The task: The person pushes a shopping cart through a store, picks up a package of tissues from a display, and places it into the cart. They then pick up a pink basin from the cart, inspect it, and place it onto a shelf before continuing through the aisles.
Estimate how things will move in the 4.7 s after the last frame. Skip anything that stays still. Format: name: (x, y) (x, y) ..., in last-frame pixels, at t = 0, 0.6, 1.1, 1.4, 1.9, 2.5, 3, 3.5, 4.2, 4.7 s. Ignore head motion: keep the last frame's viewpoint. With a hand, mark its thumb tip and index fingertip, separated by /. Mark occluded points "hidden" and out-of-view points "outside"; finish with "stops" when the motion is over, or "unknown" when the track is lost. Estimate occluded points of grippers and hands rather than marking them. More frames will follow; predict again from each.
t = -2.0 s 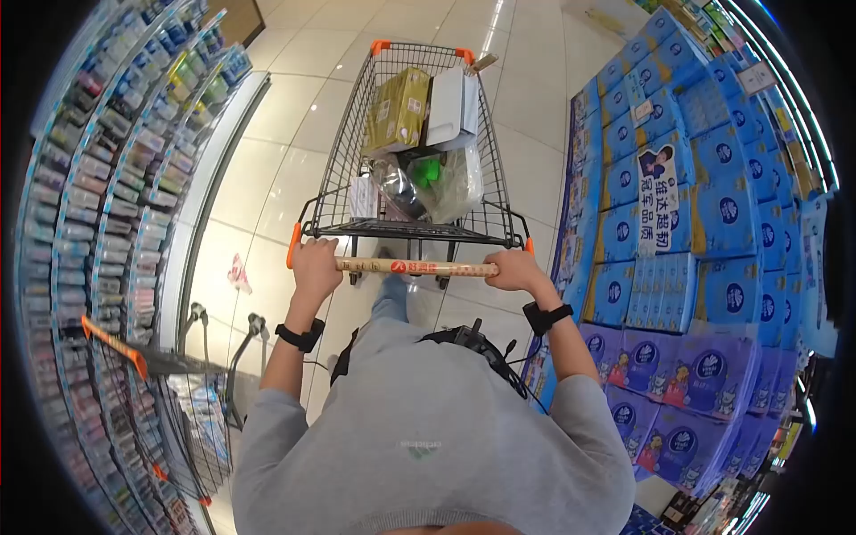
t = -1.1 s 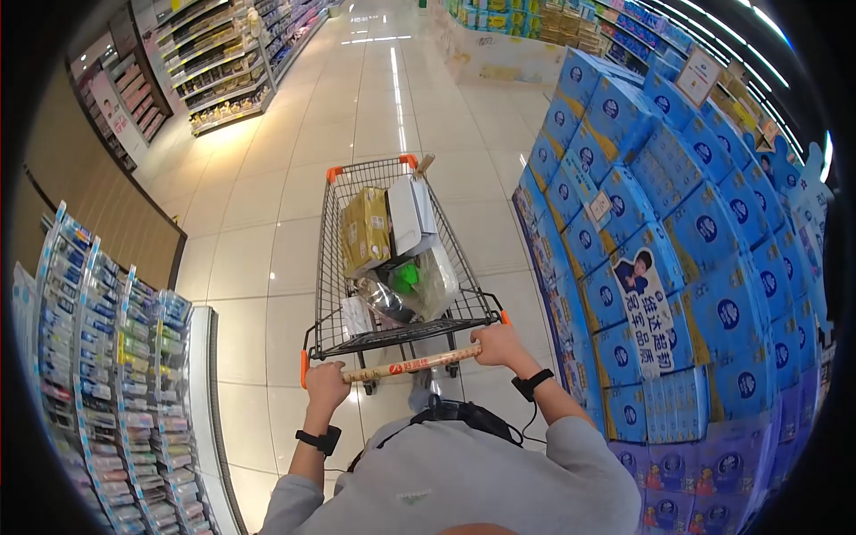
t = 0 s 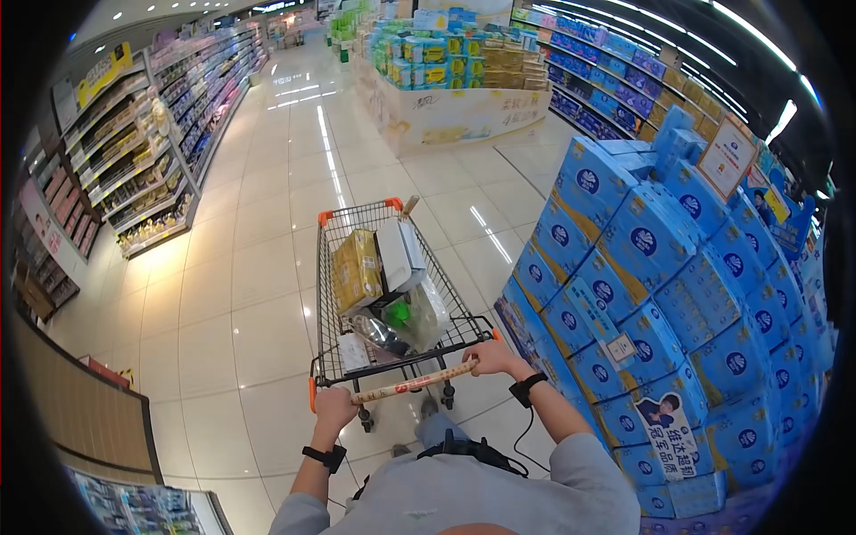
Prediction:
wire shopping cart with orange corners: (384, 300) (401, 195) (414, 150) (424, 129) (446, 107) (463, 106) (446, 117) (449, 118) (468, 114) (477, 115)
gold tissue package: (356, 270) (356, 270) (356, 270) (356, 270) (356, 270) (356, 270) (356, 270) (442, 114) (455, 110) (472, 99)
left hand: (352, 404)/(344, 402) (367, 266)/(359, 266) (386, 197)/(381, 198) (393, 168)/(390, 169) (451, 136)/(447, 132) (450, 129)/(436, 117) (439, 129)/(423, 127) (451, 131)/(452, 134) (481, 126)/(479, 130) (499, 130)/(498, 134)
right hand: (476, 374)/(467, 361) (464, 248)/(458, 243) (464, 191)/(462, 192) (456, 158)/(465, 166) (470, 134)/(471, 141) (484, 112)/(483, 115) (451, 106)/(452, 114) (445, 113)/(444, 110) (460, 106)/(454, 103) (471, 92)/(477, 97)

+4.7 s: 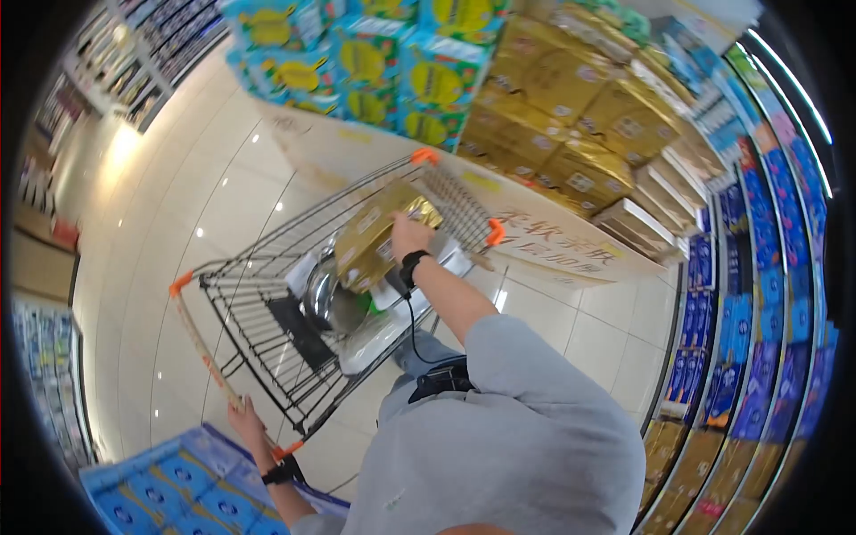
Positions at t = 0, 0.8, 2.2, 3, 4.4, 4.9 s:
wire shopping cart with orange corners: (348, 288) (352, 278) (364, 273) (367, 277) (310, 271) (272, 262)
gold tissue package: (384, 234) (535, 152) (609, 118) (604, 119) (603, 108) (603, 108)
left hand: (244, 396)/(238, 398) (242, 395)/(241, 401) (258, 403)/(258, 410) (264, 407)/(263, 411) (273, 424)/(265, 418) (221, 387)/(221, 388)
right hand: (394, 217)/(423, 231) (610, 167)/(615, 125) (610, 100)/(612, 73) (606, 92)/(615, 72) (414, 218)/(406, 184) (371, 204)/(368, 186)

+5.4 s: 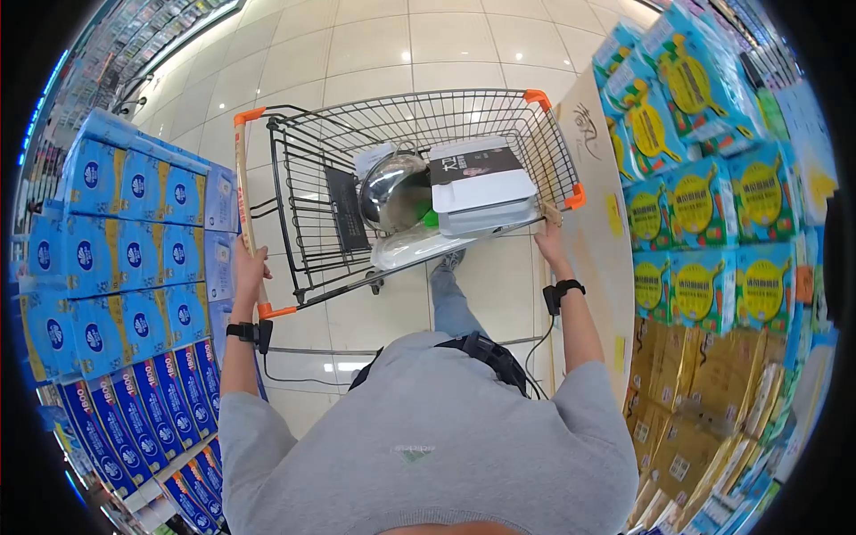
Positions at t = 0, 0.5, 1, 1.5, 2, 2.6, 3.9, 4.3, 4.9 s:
wire shopping cart with orange corners: (408, 190) (395, 93) (401, 10) outside outside outside outside outside outside
steel basin with pink lid: (396, 191) (396, 191) (396, 191) (396, 191) (396, 191) (396, 191) outside outside outside
left hand: (264, 249)/(254, 235) (267, 159)/(258, 145) (328, 67)/(314, 66) outside outside outside outside outside outside
right hand: (537, 232)/(547, 205) (514, 138)/(521, 131) (352, 64)/(357, 58) (430, 2)/(449, 16) outside outside outside outside outside

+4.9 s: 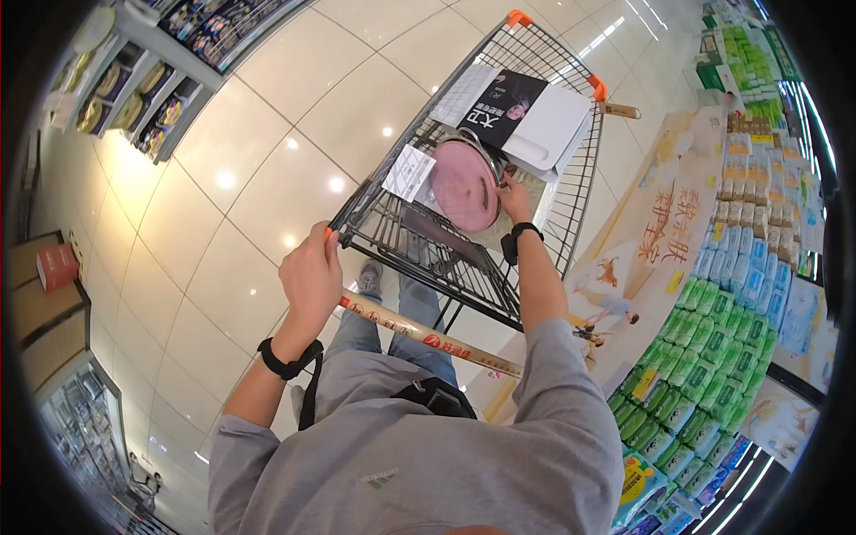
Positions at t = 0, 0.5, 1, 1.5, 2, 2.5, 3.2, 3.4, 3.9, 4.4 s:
wire shopping cart with orange corners: (468, 185) (535, 115) (580, 62) (626, 38) (646, 16) (668, 10) outside outside outside outside
steel basin with pink lid: (467, 183) (497, 145) (534, 97) (563, 63) stops
left hand: (333, 235)/(327, 230) (388, 147)/(379, 146) (457, 43)/(446, 45) outside outside outside outside outside outside outside
right hand: (496, 187)/(506, 169) (508, 153)/(532, 145) (548, 99)/(562, 107) (610, 60)/(606, 64) (671, 83)/(673, 72) (667, 50)/(668, 54) (684, 27)/(688, 36) (689, 25)/(692, 33) (692, 13)/(693, 17) (697, 12)/(698, 14)

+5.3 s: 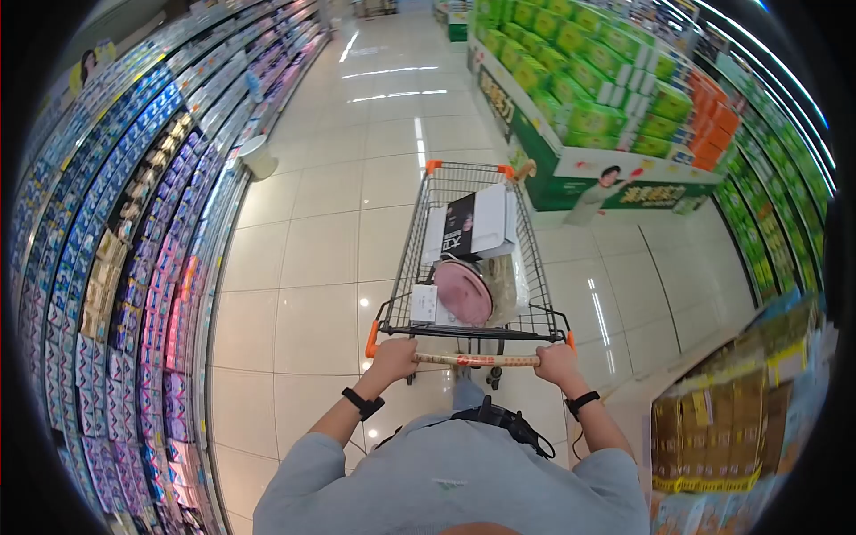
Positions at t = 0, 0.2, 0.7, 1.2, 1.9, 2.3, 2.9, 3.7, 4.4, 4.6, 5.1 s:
wire shopping cart with orange corners: (468, 261) (460, 222) (439, 140) (428, 95) (421, 58) (419, 42) (416, 30) (420, 19) (420, 14) (421, 13) (433, 11)
left hand: (413, 359)/(408, 355) (412, 315)/(406, 310) (394, 198)/(387, 193) (392, 137)/(389, 138) (393, 85)/(390, 87) (393, 63)/(391, 64) (393, 46)/(392, 46) (395, 31)/(394, 31) (395, 21)/(397, 21) (397, 20)/(400, 19) (407, 16)/(407, 17)
right hand: (538, 363)/(542, 359) (533, 321)/(537, 318) (495, 206)/(502, 204) (481, 135)/(484, 134) (460, 83)/(462, 82) (449, 62)/(451, 61) (440, 44)/(442, 45) (431, 30)/(434, 30) (423, 24)/(425, 24) stops

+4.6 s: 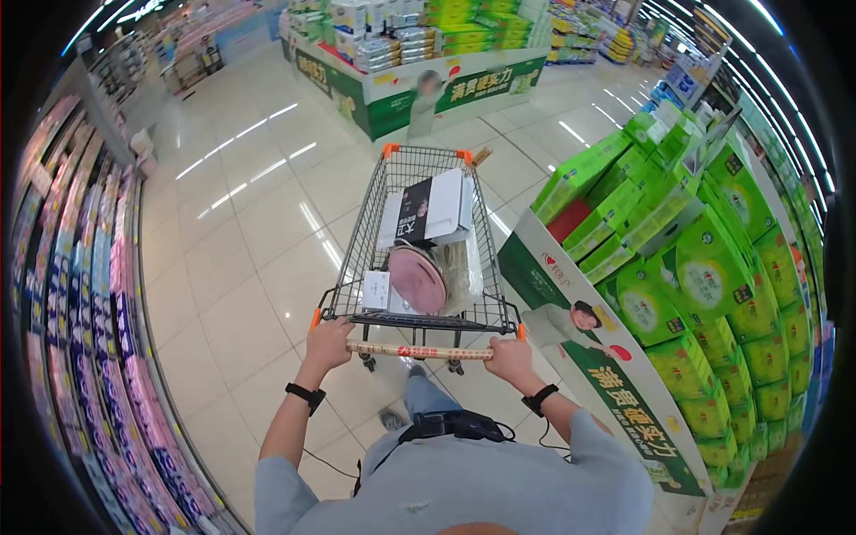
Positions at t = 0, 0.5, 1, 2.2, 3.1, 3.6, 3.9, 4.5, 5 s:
wire shopping cart with orange corners: (423, 249) (416, 167) (435, 121) (513, 78) (555, 71) (572, 70) (580, 69) (591, 66) (596, 64)
left hand: (344, 343)/(351, 330) (327, 234)/(330, 232) (357, 160)/(361, 158) (457, 82)/(457, 83) (517, 70)/(516, 70) (542, 68)/(541, 68) (553, 67)/(553, 67) (568, 64)/(568, 64) (577, 61)/(577, 61)
right hand: (488, 354)/(495, 352) (450, 264)/(457, 264) (454, 197)/(461, 196) (515, 117)/(519, 118) (563, 98)/(565, 99) (581, 95)/(583, 95) (590, 92)/(591, 92) (600, 86)/(601, 87) (605, 81)/(606, 81)

